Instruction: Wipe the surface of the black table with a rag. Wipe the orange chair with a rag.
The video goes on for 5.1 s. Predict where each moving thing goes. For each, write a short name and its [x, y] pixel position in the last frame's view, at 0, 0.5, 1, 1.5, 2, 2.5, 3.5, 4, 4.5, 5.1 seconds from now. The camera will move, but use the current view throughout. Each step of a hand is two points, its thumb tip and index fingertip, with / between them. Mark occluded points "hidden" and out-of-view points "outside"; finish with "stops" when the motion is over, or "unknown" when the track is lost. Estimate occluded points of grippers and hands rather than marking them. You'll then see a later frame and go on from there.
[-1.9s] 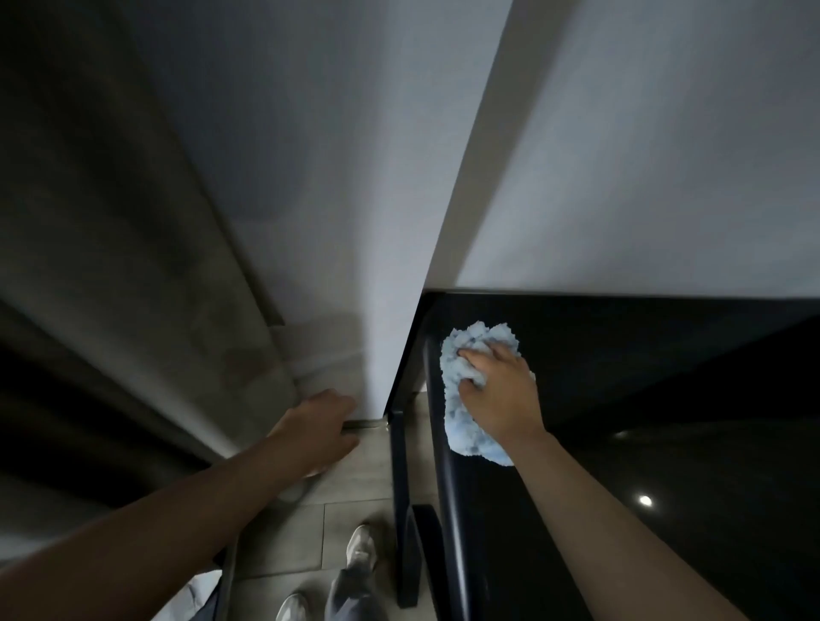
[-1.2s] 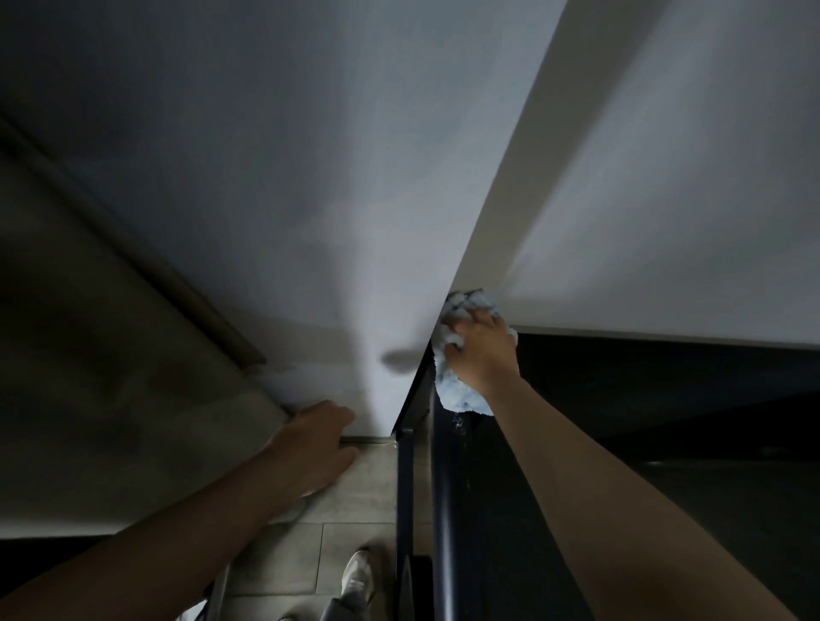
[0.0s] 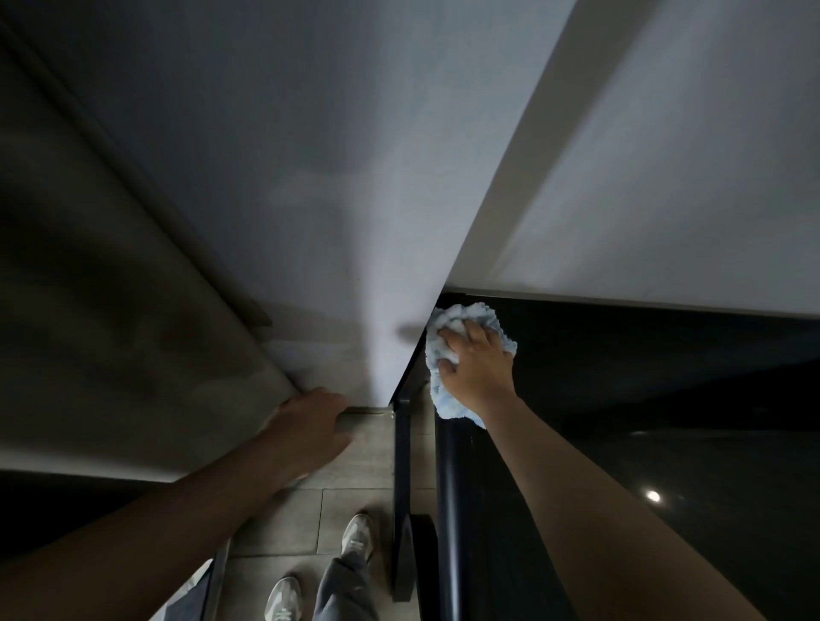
light blue rag: [466, 360] [468, 405] [470, 463] [469, 540] outside outside outside outside outside hidden
left hand: [357, 424]/[351, 395] [353, 446]/[350, 407] [343, 491]/[344, 452] [333, 555]/[341, 496] [384, 592]/[400, 524] outside/[466, 572] outside/[479, 602] outside outside unknown
right hand: [443, 359]/[445, 333] [445, 405]/[447, 372] [444, 463]/[450, 425] [444, 542]/[453, 496] outside/[458, 584] outside outside outside outside unknown

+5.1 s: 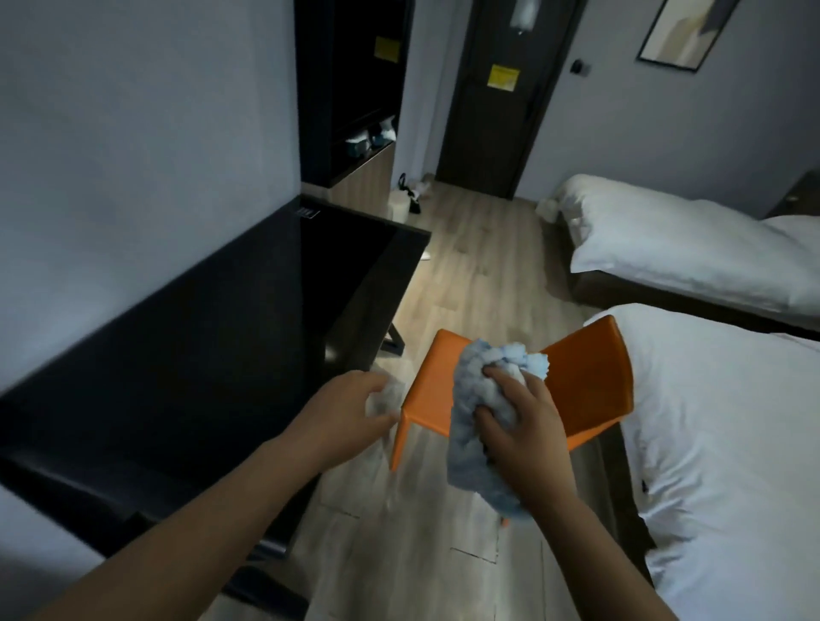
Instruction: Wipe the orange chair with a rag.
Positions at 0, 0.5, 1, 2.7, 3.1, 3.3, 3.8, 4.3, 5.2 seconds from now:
light blue rag: [492, 423] [675, 367] [723, 330] [577, 360] [592, 332] [594, 332] [607, 330] [599, 328] [530, 367]
left hand: [403, 408]/[397, 373] [578, 335]/[564, 296] [624, 300]/[613, 275] [520, 366]/[516, 348] [516, 368]/[511, 347] unknown
right hand: [481, 402]/[485, 367] [668, 352]/[671, 317] [714, 317]/[725, 289] [572, 353]/[582, 337] [580, 327]/[589, 316] [582, 324]/[591, 314] [586, 323]/[604, 311] [574, 325]/[590, 312] [523, 366]/[529, 354]

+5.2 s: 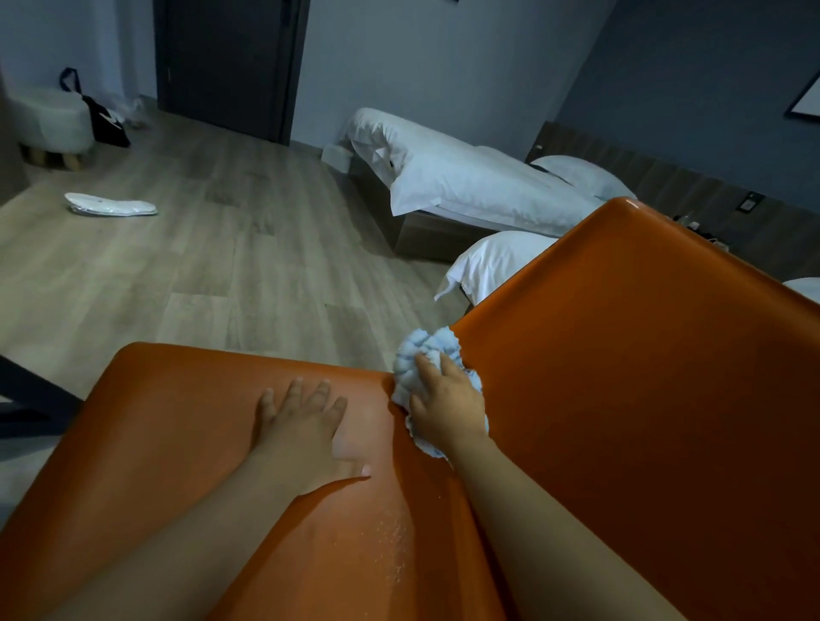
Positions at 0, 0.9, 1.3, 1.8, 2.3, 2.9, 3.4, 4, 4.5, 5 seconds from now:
light blue rag: [433, 384] [439, 402] [495, 367] [668, 240] [682, 263] [621, 347] [517, 411] [538, 421] [757, 350] outside
left hand: [374, 464]/[344, 389] [485, 437]/[442, 362] [508, 371]/[475, 351] [688, 253]/[628, 212] [740, 261]/[692, 222] [679, 355]/[604, 304] [550, 420]/[505, 375] [562, 431]/[537, 395] [777, 331]/[760, 349] outside/[815, 317]
right hand: [415, 386]/[419, 350] [617, 387]/[598, 337] [746, 328]/[728, 265] [819, 358]/[786, 285] [819, 356]/[787, 288] outside/[792, 295] outside/[794, 293] outside/[806, 289] outside outside

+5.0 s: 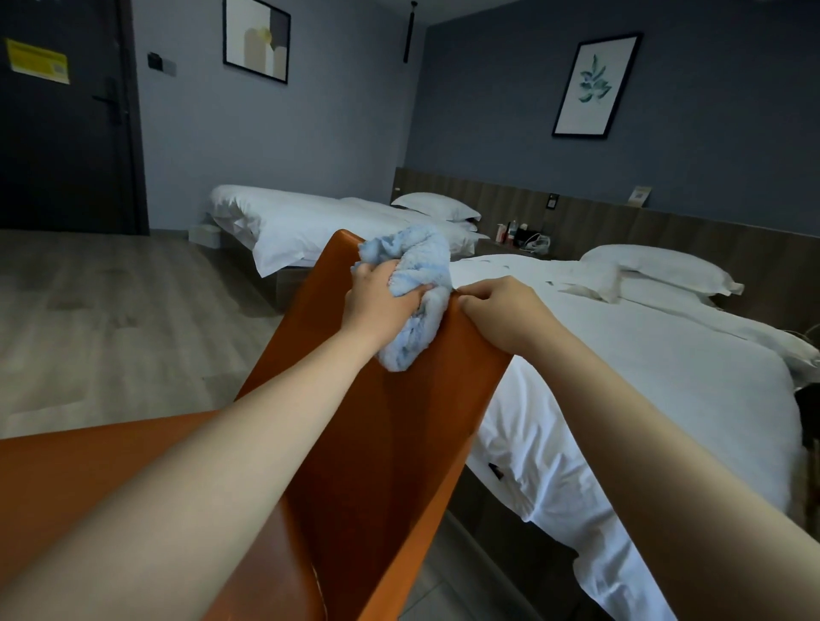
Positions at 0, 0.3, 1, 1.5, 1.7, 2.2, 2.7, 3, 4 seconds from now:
light blue rag: [413, 292] [399, 312] [350, 423] [311, 489] [307, 491] [420, 318] [411, 382] [374, 448] [359, 442]
left hand: [422, 276]/[417, 278] [404, 298]/[404, 298] [353, 411]/[357, 412] [325, 485]/[321, 477] [287, 426]/[205, 439] [428, 302]/[416, 305] [408, 362]/[421, 380] [370, 425]/[378, 452] [370, 418]/[359, 418]
right hand: [466, 293]/[448, 298] [460, 300]/[447, 297] [463, 323]/[475, 287] [465, 337]/[487, 295] [465, 346]/[496, 296] [493, 367]/[487, 332] [500, 372]/[492, 333] [499, 373]/[495, 331] [504, 377]/[508, 337]

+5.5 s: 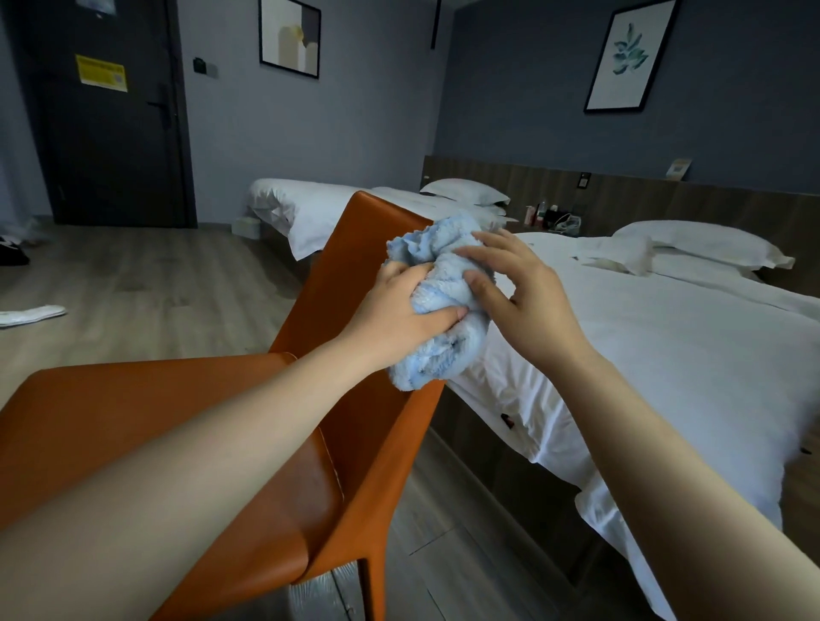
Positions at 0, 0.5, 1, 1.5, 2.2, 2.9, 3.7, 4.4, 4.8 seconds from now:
light blue rag: [442, 298] [415, 328] [381, 395] [341, 477] [307, 487] [268, 501] [280, 352] [208, 357] [137, 357]
left hand: [464, 304]/[449, 265] [418, 361]/[408, 310] [386, 434]/[380, 381] [344, 519]/[341, 470] [230, 530]/[224, 466] [175, 521]/[171, 468] [163, 413]/[155, 382] [96, 403]/[81, 376] [6, 431]/outside
right hand: [469, 270]/[459, 249] [453, 302]/[447, 286] [414, 369]/[413, 354] [366, 446]/[379, 452] [262, 511]/[279, 434] [264, 504]/[276, 455] [272, 353]/[275, 339] [198, 361]/[213, 339] [121, 363]/[138, 334]

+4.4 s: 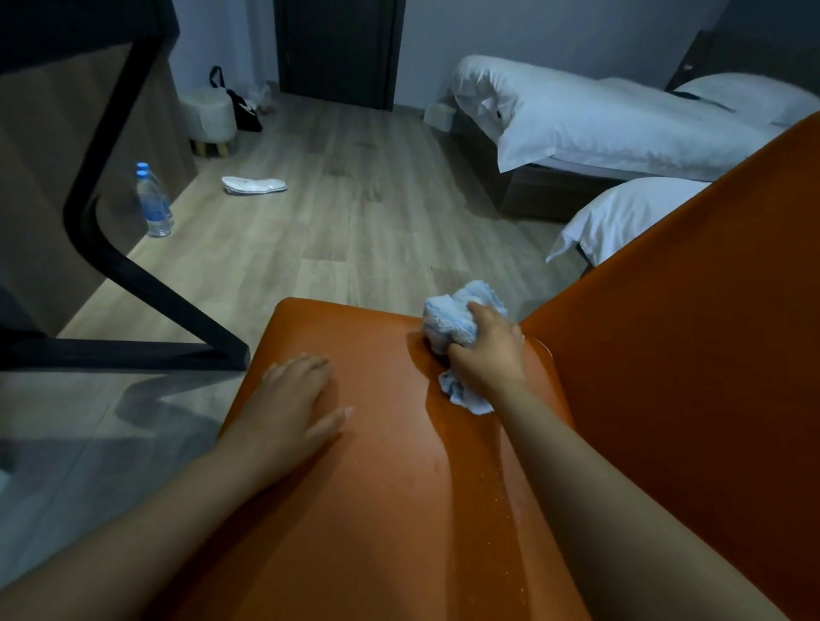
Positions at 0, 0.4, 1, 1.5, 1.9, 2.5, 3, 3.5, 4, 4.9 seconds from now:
light blue rag: [463, 339] [384, 316] [295, 304] [399, 304] [563, 373] [559, 403] [479, 379] [391, 364] [288, 353] [532, 397]
left hand: [356, 397]/[338, 344] [271, 411]/[257, 364] [252, 438]/[259, 384] [311, 429]/[294, 371] [377, 479]/[353, 407] [389, 490]/[351, 413] [389, 485]/[352, 412] [284, 464]/[261, 403] [261, 498]/[247, 429] [381, 539]/[364, 453]
right hand: [454, 346]/[469, 311] [371, 322]/[387, 283] [290, 312]/[285, 302] [404, 299]/[386, 279] [562, 368]/[556, 330] [548, 406]/[562, 368] [470, 386]/[488, 346] [384, 379]/[397, 330] [272, 371]/[292, 316] [536, 392]/[537, 346]

